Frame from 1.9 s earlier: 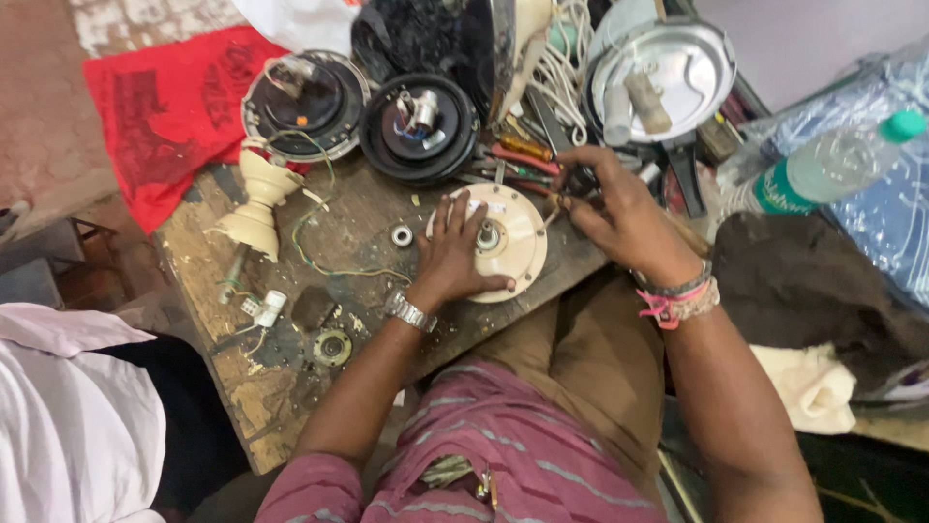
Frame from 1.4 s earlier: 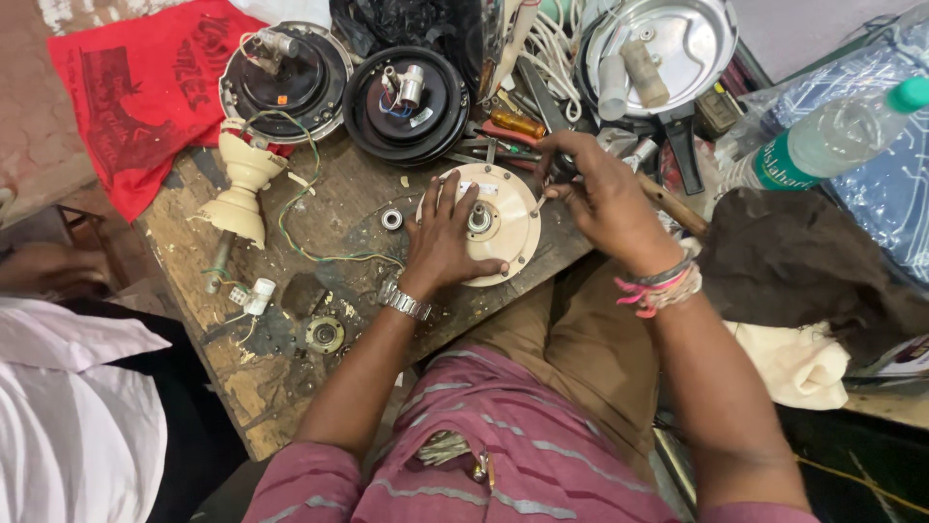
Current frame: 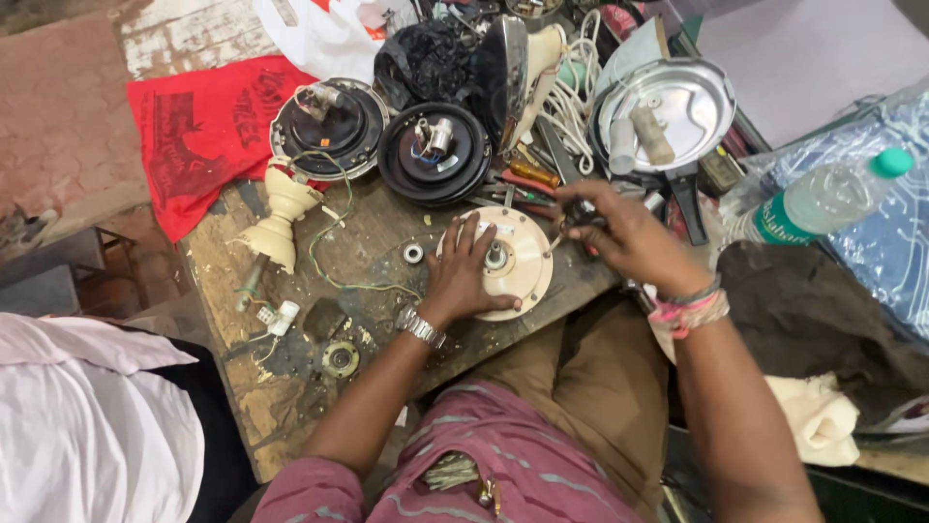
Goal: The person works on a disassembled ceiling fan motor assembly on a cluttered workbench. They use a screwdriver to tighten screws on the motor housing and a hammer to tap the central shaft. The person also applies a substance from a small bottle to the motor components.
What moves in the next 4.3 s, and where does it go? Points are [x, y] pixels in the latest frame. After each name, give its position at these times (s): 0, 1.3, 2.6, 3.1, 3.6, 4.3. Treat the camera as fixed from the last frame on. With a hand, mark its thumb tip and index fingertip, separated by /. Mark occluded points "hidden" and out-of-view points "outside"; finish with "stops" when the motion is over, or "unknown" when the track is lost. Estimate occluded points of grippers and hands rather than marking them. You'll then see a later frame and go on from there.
black-handled screwdriver: [575, 218] [593, 229] [573, 227] [567, 222] [562, 229] [559, 228]
left hand: [514, 311]/[491, 228] [498, 317]/[484, 229] [524, 291]/[477, 217] stops
right hand: [577, 234]/[562, 192] [588, 241]/[607, 191] [553, 243]/[578, 189] [550, 239]/[565, 183] [550, 247]/[552, 201] [552, 251]/[543, 198]

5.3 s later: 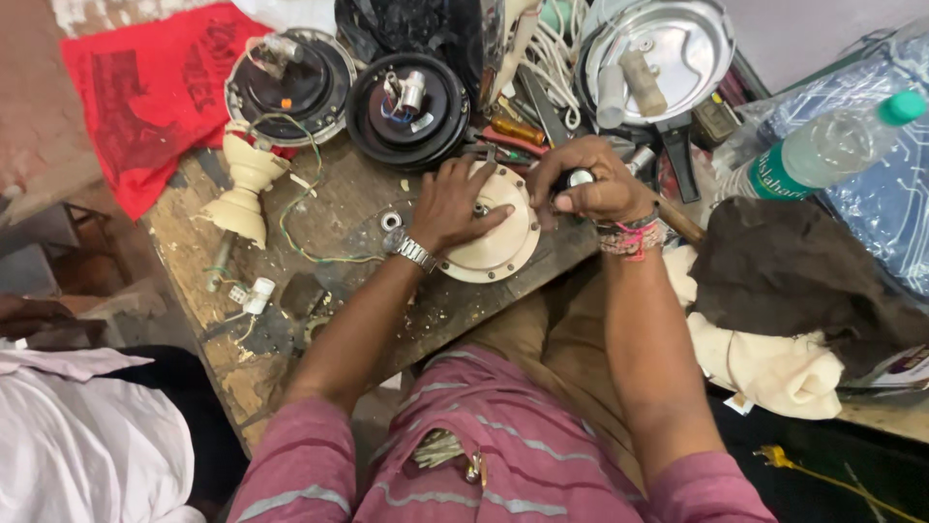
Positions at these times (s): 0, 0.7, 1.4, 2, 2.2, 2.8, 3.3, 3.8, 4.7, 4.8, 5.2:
black-handled screwdriver: [572, 185] [563, 167] [571, 207] [600, 224] [599, 219] [587, 217] [571, 210] [552, 195] [611, 262] [583, 264] [572, 247]
left hand: [507, 215]/[488, 163] [499, 209]/[483, 168] [498, 211]/[468, 176] [496, 218]/[471, 152] [497, 202]/[458, 152] [497, 198]/[459, 150] [504, 205]/[462, 150] [499, 207]/[455, 145] [492, 243]/[433, 172] [480, 252]/[422, 178] [455, 215]/[441, 188]
right hand: [563, 198]/[543, 198] [565, 200]/[540, 200] [569, 168]/[562, 174] [601, 186]/[591, 192] [592, 190]/[581, 192] [566, 198]/[553, 202] [565, 217]/[541, 221] [564, 157]/[549, 175] [612, 269]/[626, 254] [588, 288]/[594, 268] [574, 270]/[571, 240]

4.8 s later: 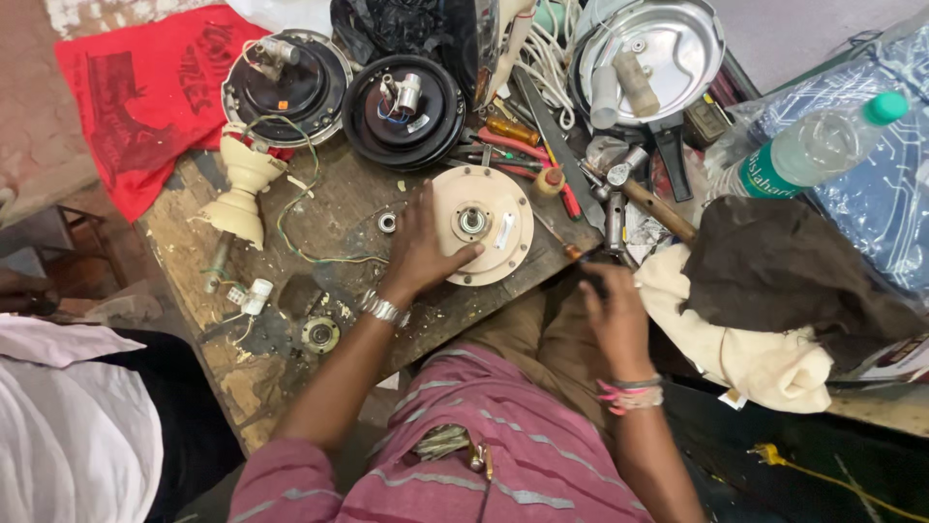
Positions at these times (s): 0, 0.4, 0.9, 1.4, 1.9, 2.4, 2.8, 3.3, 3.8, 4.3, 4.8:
cream round fan motor housing: [473, 225] [490, 230] [474, 223] [470, 223] [470, 225] [469, 223] [475, 220] [474, 222] [515, 220] stops
black-handled screwdriver: [578, 257] [569, 242] [579, 224] stops
dark brown cloth: [795, 275] [795, 275] [795, 275] [795, 275] [795, 275] [795, 275] [795, 275] [795, 275] [795, 275] [795, 275] [735, 232]
small red-capped oil bottle: [547, 185] [547, 185] [547, 185] [547, 185] [547, 185] [547, 185] [549, 182] [568, 186] stops
left hand: [478, 250]/[422, 177] [453, 213]/[440, 187] [486, 181]/[512, 171] [435, 158]/[461, 151] [404, 207]/[409, 213] [476, 285]/[436, 198] [461, 280]/[455, 198] [463, 296]/[455, 202] [346, 247]/[434, 250] [326, 229]/[444, 227] [513, 239]/[538, 212]
right hand: [583, 285]/[590, 265] [571, 268]/[567, 239] [487, 291]/[504, 243] [495, 292]/[503, 243] [500, 291]/[505, 245] [554, 217]/[582, 191] [541, 195]/[562, 172] [568, 252]/[587, 226] [412, 379]/[392, 303] [568, 278]/[576, 242] [645, 280]/[654, 263]

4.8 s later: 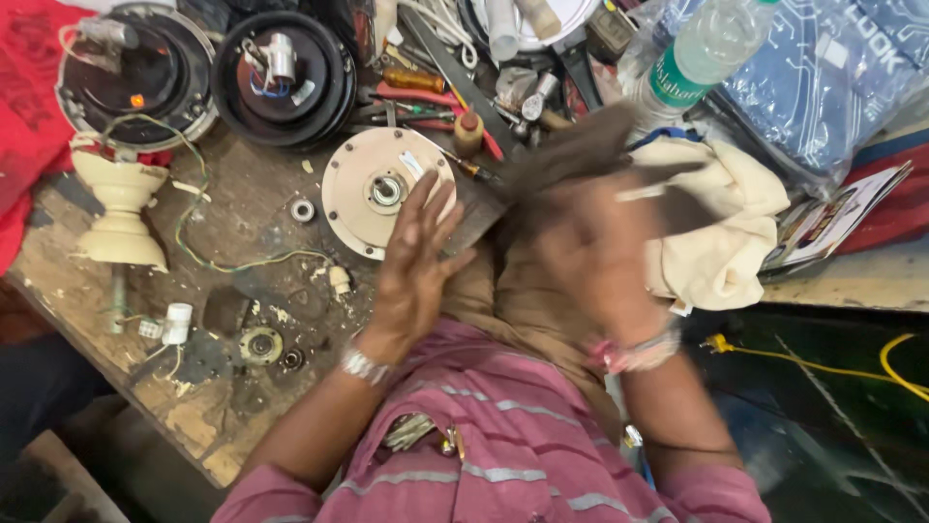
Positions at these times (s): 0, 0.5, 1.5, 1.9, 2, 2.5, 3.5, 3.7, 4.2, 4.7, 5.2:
dark brown cloth: [595, 167] [480, 178] [333, 199] [601, 192] [690, 174] [696, 215] stops
wooden-handled ball-peen hammer: [552, 119] [552, 119] [552, 119] [552, 119] [552, 119] [515, 139] [393, 227] [398, 185] [387, 218] [404, 190] [389, 207]
left hand: [406, 219]/[435, 180] [363, 241]/[415, 183] [294, 183]/[318, 171] [417, 301]/[454, 286] [401, 273]/[387, 234] [421, 249]/[351, 172] [414, 252]/[362, 165] [415, 252]/[365, 168] [422, 250]/[358, 173] [423, 254]/[365, 167] [417, 256]/[360, 174]
right hand: [560, 225]/[562, 206] [483, 108]/[497, 67] [380, 352]/[355, 279] [577, 221]/[576, 189] [637, 201]/[646, 176] [548, 159]/[544, 125] [467, 228]/[472, 194] [458, 195]/[479, 151] [443, 220]/[452, 187] [446, 211]/[462, 184] [442, 216]/[451, 184]

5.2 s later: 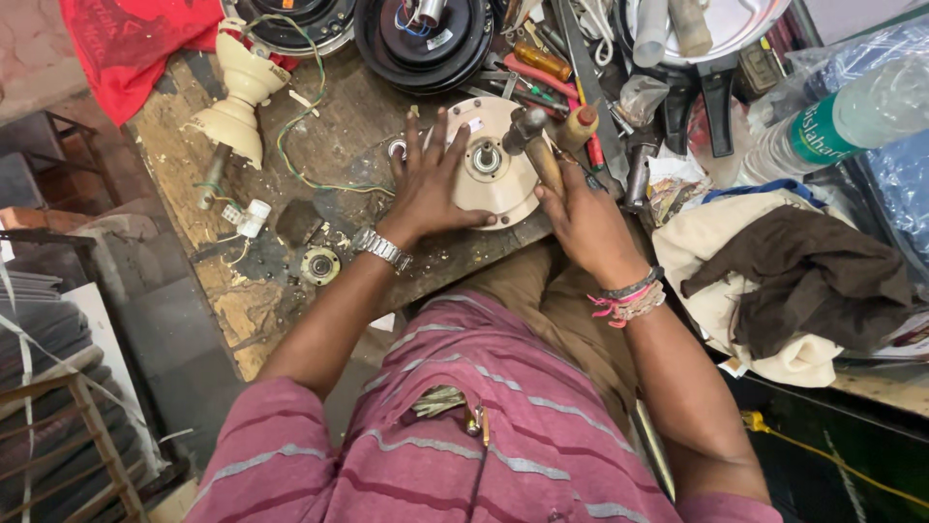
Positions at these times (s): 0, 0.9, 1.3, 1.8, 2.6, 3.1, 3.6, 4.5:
wooden-handled ball-peen hammer: [541, 160] [546, 148] [645, 116] [547, 155] [719, 95] [616, 164] [760, 228] [770, 254]
left hand: [488, 224]/[462, 126] [487, 221]/[450, 130] [491, 223]/[467, 126] [493, 221]/[451, 133] [502, 225]/[465, 122] [505, 214]/[470, 115] [503, 216]/[480, 111] [495, 90]/[540, 129]
right hand: [539, 192]/[556, 163] [542, 184]/[559, 158] [609, 166]/[637, 136] [548, 193]/[567, 167] [640, 153]/[694, 114] [610, 202]/[634, 171] [766, 261]/[787, 227] [488, 243]/[529, 187]

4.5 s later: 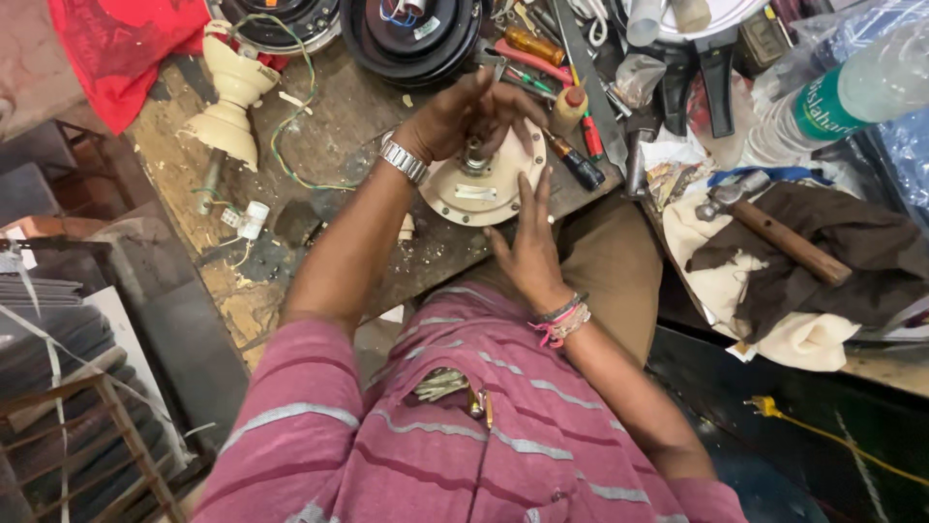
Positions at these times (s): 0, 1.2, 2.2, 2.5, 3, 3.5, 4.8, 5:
small red-capped oil bottle: [569, 109] [569, 109] [569, 109] [569, 109] [569, 109] [575, 104] [537, 177] [537, 176]
left hand: [484, 77]/[534, 115] [463, 161]/[463, 123] [481, 160]/[469, 135] [465, 181]/[445, 120] [484, 204]/[452, 118] [464, 232]/[461, 137] [458, 222]/[461, 136] [453, 226]/[460, 140]
right hand: [489, 233]/[527, 175] [529, 230]/[541, 195] [530, 232]/[533, 210] [531, 231]/[533, 210] [554, 201]/[563, 180] [561, 123]/[591, 98] [527, 191]/[557, 159] [528, 191]/[557, 158]

